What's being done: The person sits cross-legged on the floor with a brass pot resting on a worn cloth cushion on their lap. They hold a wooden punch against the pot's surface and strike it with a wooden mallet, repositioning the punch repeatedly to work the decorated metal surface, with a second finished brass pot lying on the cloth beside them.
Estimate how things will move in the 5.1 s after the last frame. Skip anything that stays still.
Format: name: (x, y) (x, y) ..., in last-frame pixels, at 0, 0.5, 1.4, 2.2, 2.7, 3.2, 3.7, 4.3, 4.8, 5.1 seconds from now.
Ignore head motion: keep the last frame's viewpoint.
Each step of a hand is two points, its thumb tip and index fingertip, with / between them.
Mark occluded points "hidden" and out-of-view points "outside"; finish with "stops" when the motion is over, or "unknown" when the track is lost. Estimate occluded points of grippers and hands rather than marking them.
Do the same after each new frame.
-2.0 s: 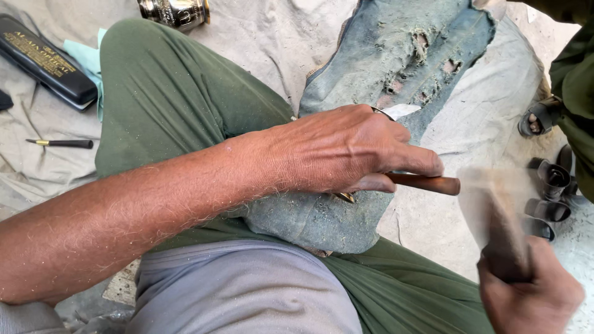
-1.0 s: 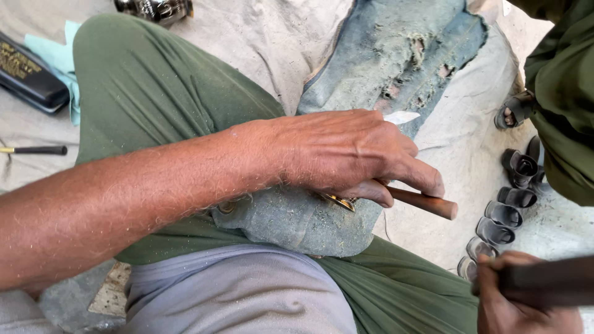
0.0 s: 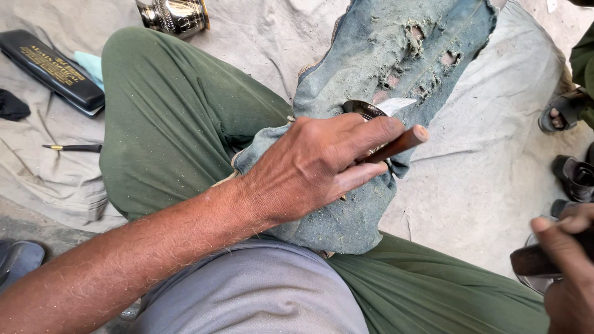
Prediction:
wooden-handled punch: (394, 147) (387, 115) (403, 148) (407, 153) (410, 153) (407, 158) (322, 131) (202, 112) (348, 101) (380, 114)
dark wooden mallet stick: (553, 256) (537, 129) (531, 242) (516, 213) (521, 275) (551, 251) (400, 169) (424, 180) (428, 183) (500, 201)
left hand: (382, 173)/(405, 126) (387, 160)/(406, 97) (386, 177)/(435, 137) (387, 175)/(433, 141) (388, 175)/(427, 134) (383, 176)/(423, 141) (316, 157)/(331, 114) (216, 131)/(211, 95) (338, 140)/(347, 93) (369, 150)/(392, 93)
right hand: (536, 237)/(551, 240) (504, 202)/(528, 190) (479, 235)/(494, 239) (493, 233)/(509, 230) (502, 234)/(516, 236) (497, 228)/(513, 221) (370, 201)/(371, 169) (384, 200)/(394, 179) (400, 206)/(409, 175) (443, 230)/(462, 195)

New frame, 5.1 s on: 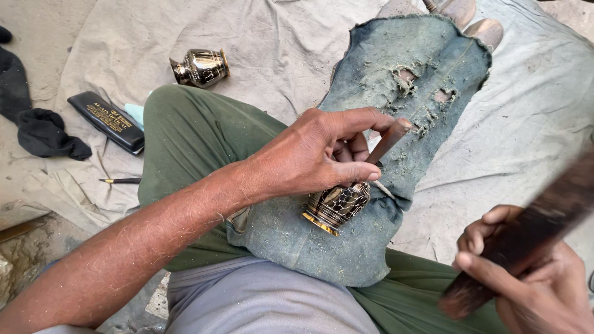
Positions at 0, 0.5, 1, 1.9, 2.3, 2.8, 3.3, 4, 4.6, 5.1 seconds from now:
wooden-handled punch: (386, 144) (406, 163) (410, 164) (419, 169) (426, 176) (431, 183) (436, 182) (414, 173) (419, 175) (424, 175)
dark wooden mallet stick: (531, 232) (548, 168) (579, 170) outside (567, 221) outside outside (517, 200) (537, 203) (571, 215)
left hand: (377, 179)/(398, 124) (388, 192)/(426, 144) (391, 195)/(431, 145) (396, 200)/(441, 146) (401, 206)/(454, 154) (406, 211)/(460, 163) (408, 211)/(457, 166) (404, 191)/(435, 157) (396, 193)/(438, 156) (398, 200)/(443, 160)
right hand: (467, 262)/(487, 223) (528, 224)/(544, 192) (533, 230)/(553, 202) (556, 239)/(580, 218) (573, 261)/(588, 251) (567, 272)/outside (534, 256)/(563, 236) (492, 251)/(515, 224) (536, 244)/(530, 232) (526, 253)/(534, 230)

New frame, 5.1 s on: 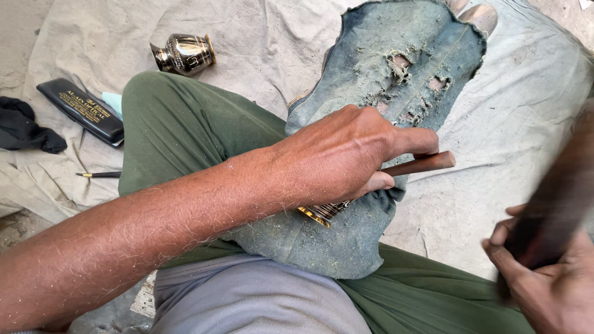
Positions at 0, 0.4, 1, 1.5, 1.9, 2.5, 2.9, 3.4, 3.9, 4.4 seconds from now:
wooden-handled punch: (416, 166) (419, 166) (424, 167) (425, 166) (425, 167) (425, 163) (422, 162) (407, 164) (396, 163) (396, 163)
dark wooden mallet stick: (554, 204) (516, 199) (520, 193) (567, 228) (582, 198) (582, 231) (589, 217) (514, 190) (560, 186) (489, 190)
left hand: (391, 191)/(435, 150) (399, 186)/(428, 152) (396, 193)/(440, 144) (399, 194)/(444, 142) (401, 195)/(442, 147) (400, 197)/(437, 146) (398, 196)/(440, 140) (391, 189)/(427, 145) (377, 190)/(419, 146) (377, 190)/(417, 145)
right hand: (511, 241)/(518, 219) (517, 223)/(525, 211) (529, 222)/(530, 208) (510, 236)/(527, 214) (520, 235)/(533, 227) (525, 234)/(537, 225) (529, 243)/(553, 204) (503, 236)/(516, 210) (497, 232)/(509, 211) (493, 227)/(505, 212)

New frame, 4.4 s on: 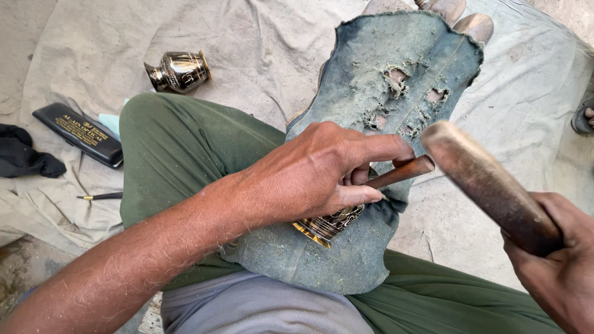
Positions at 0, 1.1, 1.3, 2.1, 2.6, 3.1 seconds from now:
wooden-handled punch: (398, 174) (401, 173) (398, 175) (402, 176) (405, 163) (405, 168)
dark wooden mallet stick: (492, 190) (564, 196) (528, 178) (574, 240) (566, 159) (552, 172)
left hand: (380, 202)/(419, 155) (385, 205)/(426, 156) (383, 205)/(419, 158) (380, 204)/(418, 160) (389, 191)/(422, 140) (390, 198)/(426, 146)
right hand: (498, 227)/(509, 213) (502, 229)/(514, 208) (501, 227)/(521, 211) (523, 229)/(541, 214) (523, 226)/(538, 211) (534, 221)/(550, 187)

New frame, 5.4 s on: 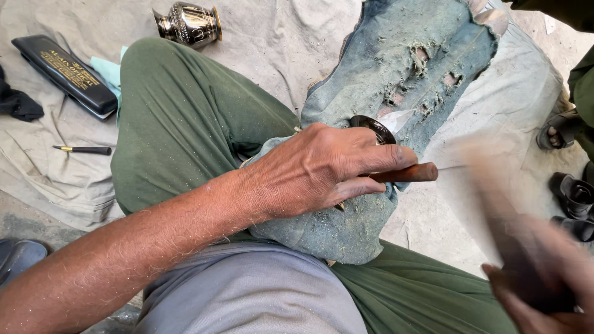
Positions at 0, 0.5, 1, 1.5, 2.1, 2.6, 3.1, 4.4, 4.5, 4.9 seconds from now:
wooden-handled punch: (402, 174) (410, 181) (412, 185) (412, 184) (413, 186) (415, 185) (413, 183) stops
dark wooden mallet stick: (510, 232) (532, 230) (577, 247) (536, 239) (562, 245) (515, 246) (574, 249) (529, 233) (580, 228) outside
left hand: (383, 195)/(415, 160) (384, 203)/(432, 168) (387, 207)/(433, 171) (389, 206)/(434, 170) (384, 205)/(431, 174) (388, 207)/(437, 175) (388, 207)/(432, 172) (388, 203)/(430, 165) stops
right hand: (508, 264)/(502, 238) (523, 266)/(526, 233) (524, 267)/(528, 232) (519, 265)/(526, 230) (519, 266)/(530, 231) (520, 266)/(530, 230) (523, 263)/(533, 225) (534, 262)/(546, 221) (533, 262)/(545, 221) (540, 263)/(552, 221)

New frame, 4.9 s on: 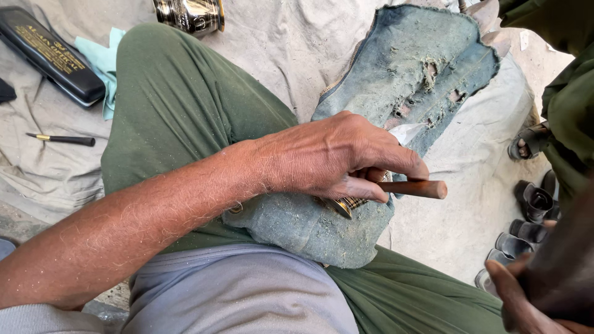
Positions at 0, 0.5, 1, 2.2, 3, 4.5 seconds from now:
dark wooden mallet stick: (568, 260) (508, 237) (570, 239) (552, 243) (520, 222) (520, 263)
left hand: (383, 211)/(427, 176) (386, 210)/(430, 175) (383, 211)/(429, 179) (385, 208)/(434, 176) (376, 203)/(413, 177) (379, 205)/(418, 177)
right hand: (508, 264)/(521, 227) (507, 265)/(522, 226) (506, 265)/(524, 226) (479, 255)/(504, 233) (466, 247)/(486, 248) (461, 253)/(471, 258)

